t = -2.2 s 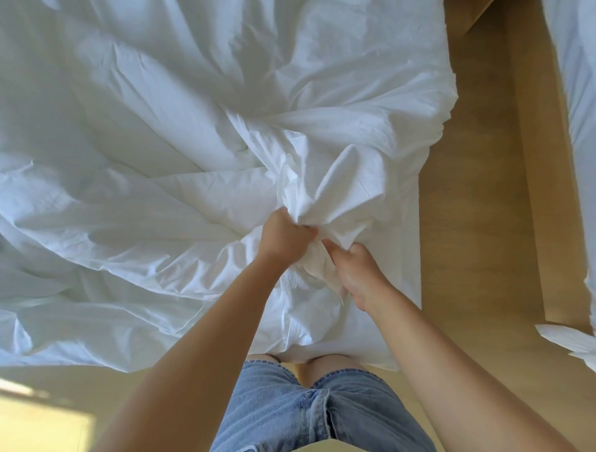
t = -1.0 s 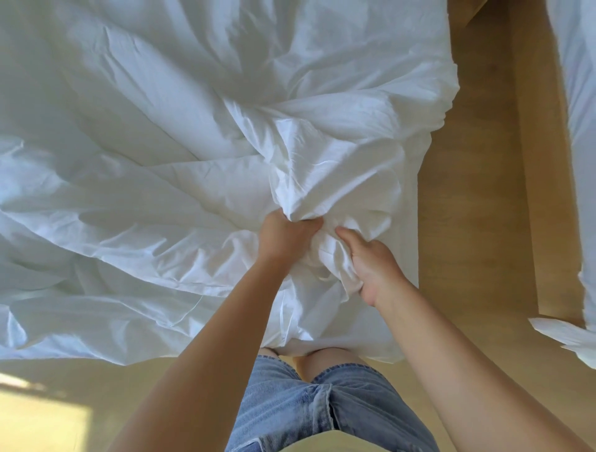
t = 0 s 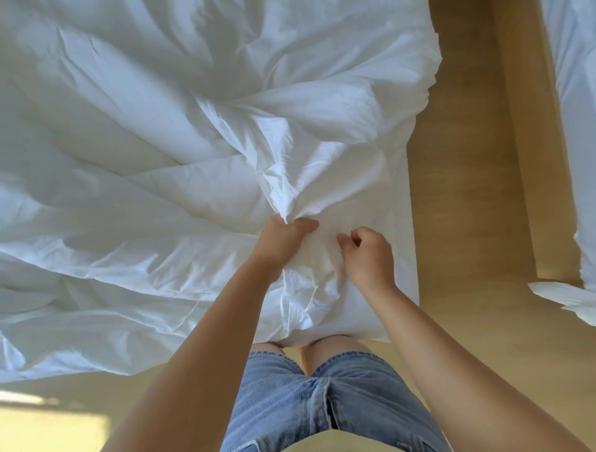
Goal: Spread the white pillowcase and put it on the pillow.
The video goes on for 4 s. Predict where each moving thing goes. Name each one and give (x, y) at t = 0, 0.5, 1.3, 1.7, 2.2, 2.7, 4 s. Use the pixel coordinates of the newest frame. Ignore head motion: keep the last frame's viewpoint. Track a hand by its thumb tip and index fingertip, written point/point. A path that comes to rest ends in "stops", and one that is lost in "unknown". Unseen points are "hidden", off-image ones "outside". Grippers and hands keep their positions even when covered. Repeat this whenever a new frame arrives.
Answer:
white duvet cover: (214, 144) (225, 149) (228, 149) (228, 149) (227, 149) (225, 147) (251, 117)
white padded duvet insert: (74, 294) (86, 294) (87, 292) (89, 292) (82, 290) (86, 289) (48, 265)
left hand: (315, 222)/(315, 218) (295, 220)/(297, 212) (311, 220)/(307, 223) (308, 219)/(311, 222) (305, 217)/(302, 231) (305, 212)/(311, 214) (305, 180)/(324, 180)
right hand: (343, 233)/(353, 251) (325, 200)/(327, 219) (316, 233)/(321, 245) (317, 242)/(323, 233) (325, 226)/(319, 223) (341, 211)/(318, 228) (355, 207)/(349, 225)

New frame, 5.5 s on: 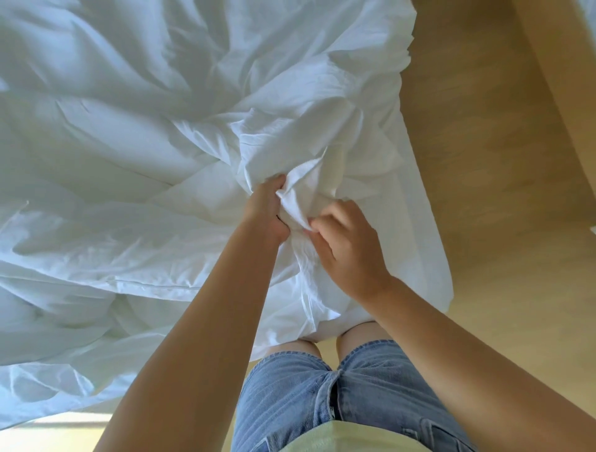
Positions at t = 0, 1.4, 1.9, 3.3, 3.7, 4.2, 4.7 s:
white duvet cover: (210, 149) (212, 153) (215, 149) (215, 150) (216, 152) (176, 113) (231, 107)
white padded duvet insert: (70, 317) (72, 323) (77, 311) (74, 320) (78, 316) (75, 303) (137, 309)
left hand: (291, 178)/(299, 178) (322, 206)/(319, 217) (309, 199)/(309, 200) (303, 189)/(308, 202) (298, 209)/(309, 214) (292, 159)/(297, 153) (381, 180)/(369, 201)
right hand: (318, 223)/(322, 234) (324, 203)/(320, 208) (345, 231)/(338, 242) (332, 215)/(327, 210) (316, 231)/(303, 206) (336, 143)/(339, 141) outside

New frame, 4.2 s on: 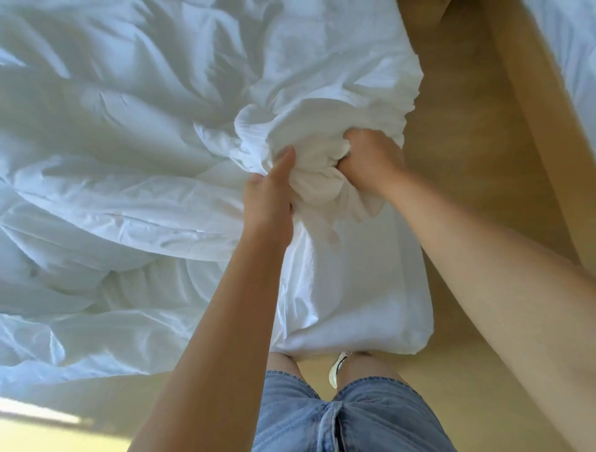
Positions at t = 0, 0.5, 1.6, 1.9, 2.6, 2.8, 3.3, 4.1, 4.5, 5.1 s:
white duvet cover: (205, 121) (254, 121) (298, 227) (329, 252) (314, 216) (314, 216) (314, 216) (314, 216) (314, 216) (166, 220)
white padded duvet insert: (74, 261) (133, 267) (195, 318) (226, 333) (90, 273) (90, 273) (22, 278) (57, 231) (126, 226) (154, 222)
left hand: (296, 155)/(301, 152) (367, 184)/(356, 207) (417, 383)/(440, 401) (436, 385)/(445, 413) (327, 359)/(321, 324) (241, 348)/(224, 311) (14, 336)/outside (39, 296)/(59, 277) (8, 322)/(27, 305) (52, 312)/(52, 304)
right hand: (336, 157)/(339, 156) (576, 252)/outside (464, 349)/(434, 348) (516, 367)/(513, 361) (364, 345)/(365, 315) (247, 348)/(262, 283) (79, 290)/(94, 232) outside (77, 232)/(89, 220) (96, 214)/(98, 186)

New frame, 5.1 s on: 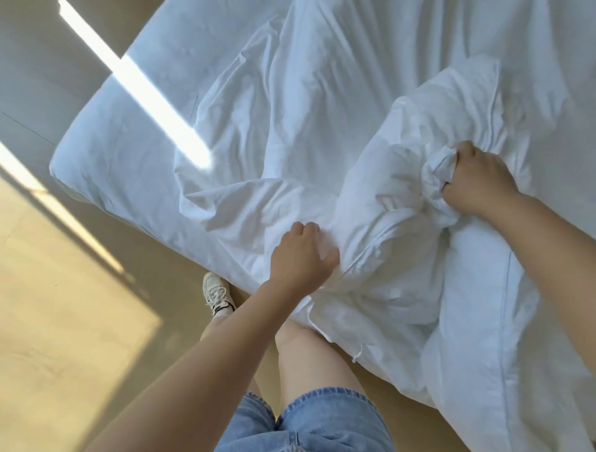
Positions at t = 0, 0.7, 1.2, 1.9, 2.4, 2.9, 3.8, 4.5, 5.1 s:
white duvet cover: (326, 158) (293, 165) (288, 157) (286, 180) (274, 187) (283, 182) (294, 175) (288, 173) (296, 176)
white padded duvet insert: (447, 214) (420, 184) (383, 195) stops
left hand: (326, 241)/(312, 224) (268, 262)/(261, 255) (319, 295)/(331, 266) (178, 243)/(166, 261) (150, 280)/(143, 295) (178, 298)/(167, 284) (173, 294)/(188, 285) (157, 329)/(185, 295) (186, 352)/(184, 355)
right hand: (443, 181)/(466, 155) (353, 243)/(369, 197) (326, 254)/(283, 267) (237, 343)/(221, 315) (223, 272)/(218, 271) (222, 255)/(191, 283) (200, 289)/(193, 298) (228, 233)/(199, 259) (228, 264)/(204, 269)

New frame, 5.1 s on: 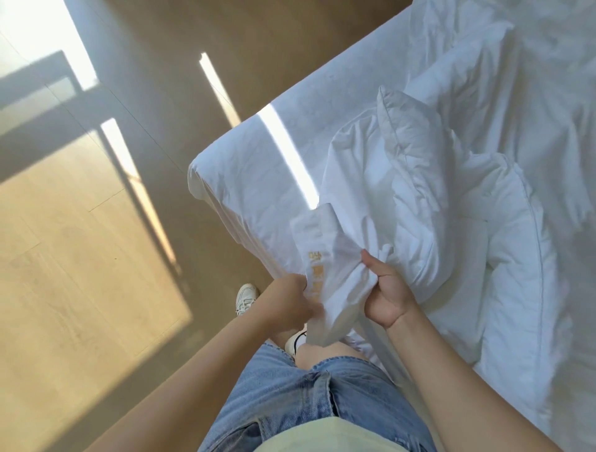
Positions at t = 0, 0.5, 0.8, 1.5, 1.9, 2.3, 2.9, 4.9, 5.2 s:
white duvet cover: (354, 219) (355, 225) (356, 231) (345, 232) (353, 220) (360, 212) (359, 205) (399, 192) (364, 206)
white padded duvet insert: (461, 233) (461, 233) (461, 233) (461, 233) (461, 233) (461, 233) (461, 233) (457, 284) (431, 284)
left hand: (313, 305)/(308, 308) (307, 256)/(323, 261) (344, 237)/(343, 267) (297, 271)/(299, 271) (334, 263)/(331, 268) (350, 290)/(338, 283) (343, 246)/(342, 249) (291, 324)/(288, 312) (292, 320)/(290, 324)
right hand: (355, 252)/(333, 253) (370, 246)/(348, 244) (349, 274)/(336, 268) (338, 286)/(332, 278) (333, 277)/(335, 280) (361, 242)/(329, 254) (392, 219)/(388, 215) (316, 343)/(296, 296) (296, 336)/(302, 313)

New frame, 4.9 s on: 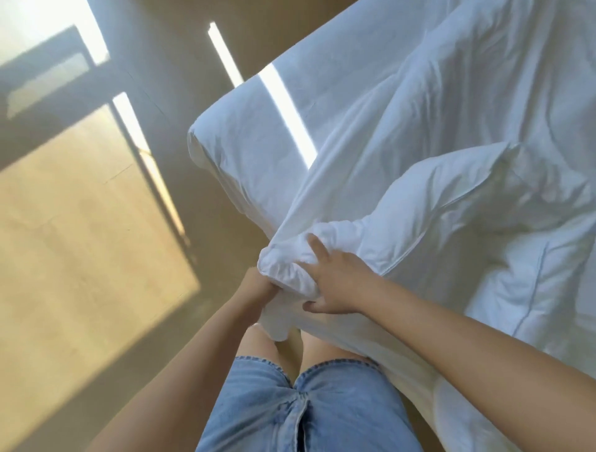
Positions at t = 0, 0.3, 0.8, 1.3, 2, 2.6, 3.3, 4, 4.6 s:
white duvet cover: (400, 140) (359, 155) (352, 160) (351, 166) (353, 164) (347, 164) (327, 175) (335, 175) (348, 169)
white padded duvet insert: (461, 238) (432, 238) (433, 253) (425, 264) (433, 263) (423, 256) (413, 251) (420, 250) (421, 251)
left hand: (281, 283)/(278, 270) (281, 278)/(279, 281) (276, 272)/(281, 272) (276, 283)/(301, 260) (292, 278)/(293, 283) (277, 268)/(270, 268) (274, 297)/(238, 265) (267, 277)/(266, 293) (276, 272)/(277, 281)
right hand: (304, 301)/(286, 253) (284, 294)/(294, 273) (300, 302)/(297, 289) (283, 289)/(275, 280) (303, 281)/(298, 279) (299, 273)/(290, 270) (285, 280)/(283, 274) (293, 294)/(288, 283) (281, 286)/(281, 280)

